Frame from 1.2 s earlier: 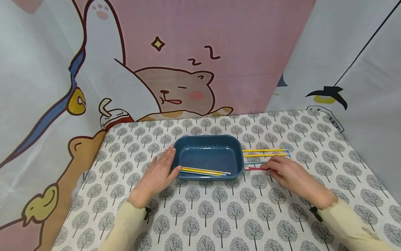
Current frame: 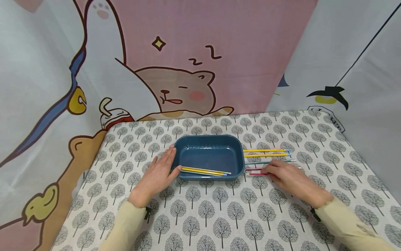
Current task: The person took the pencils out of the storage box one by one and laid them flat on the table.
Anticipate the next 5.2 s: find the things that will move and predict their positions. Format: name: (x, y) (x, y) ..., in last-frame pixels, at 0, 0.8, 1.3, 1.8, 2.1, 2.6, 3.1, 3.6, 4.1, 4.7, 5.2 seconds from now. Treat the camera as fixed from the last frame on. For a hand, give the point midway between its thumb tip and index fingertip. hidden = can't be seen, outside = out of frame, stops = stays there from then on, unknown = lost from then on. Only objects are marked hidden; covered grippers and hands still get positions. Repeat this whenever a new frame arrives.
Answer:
right hand: (269, 176) (268, 176) (268, 176) (268, 176) (269, 176) (271, 175) (272, 167) (254, 156) (225, 155) (202, 156) (194, 162)

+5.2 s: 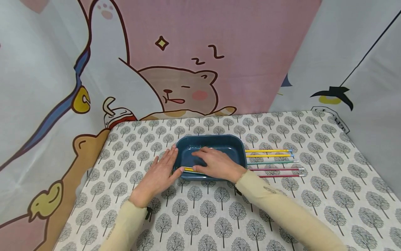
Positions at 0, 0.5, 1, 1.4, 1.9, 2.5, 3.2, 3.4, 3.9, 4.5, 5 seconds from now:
yellow and black striped pencil: (209, 171) (209, 171) (209, 171) (208, 171) (208, 171) (209, 171) (209, 171) (209, 169) (211, 165) (213, 158) (216, 154)
right hand: (196, 161) (195, 165) (196, 169) (198, 172) (200, 173) (201, 173) (201, 173) (202, 171) (204, 166) (206, 158) (210, 154)

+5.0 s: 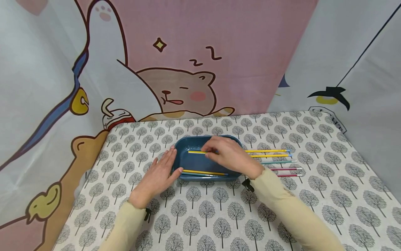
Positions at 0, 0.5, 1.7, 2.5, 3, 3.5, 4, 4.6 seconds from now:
yellow and black striped pencil: (214, 154) (222, 155) (247, 163) (262, 169) (267, 173) (270, 178) (274, 182) (275, 182)
right hand: (208, 155) (216, 157) (241, 163) (256, 168) (260, 173) (264, 179) (265, 183) (268, 184)

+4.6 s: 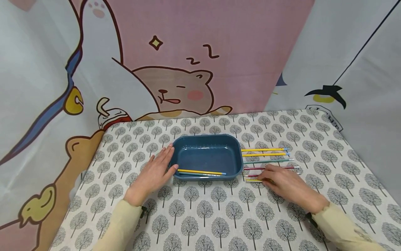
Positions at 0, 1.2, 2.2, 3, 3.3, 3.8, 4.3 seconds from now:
right hand: (265, 183) (266, 183) (269, 180) (256, 159) (239, 155) (211, 154) (197, 157)

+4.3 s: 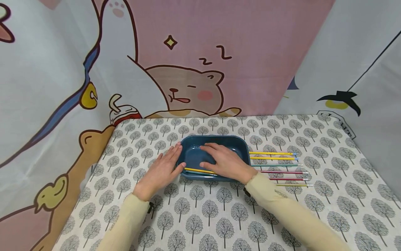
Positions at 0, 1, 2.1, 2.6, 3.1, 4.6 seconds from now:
yellow pencil with blue end: (209, 172) (209, 172) (212, 169) (218, 162) (222, 158) (252, 166)
right hand: (204, 156) (202, 172) (209, 169) (215, 162) (219, 158) (251, 167)

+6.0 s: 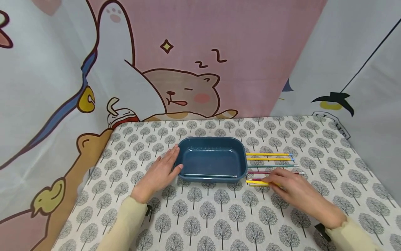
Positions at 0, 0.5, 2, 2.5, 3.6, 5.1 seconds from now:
yellow pencil with blue end: (273, 184) (275, 188) (277, 191) stops
right hand: (271, 185) (271, 190) (273, 193) (273, 193) (276, 192) (254, 161)

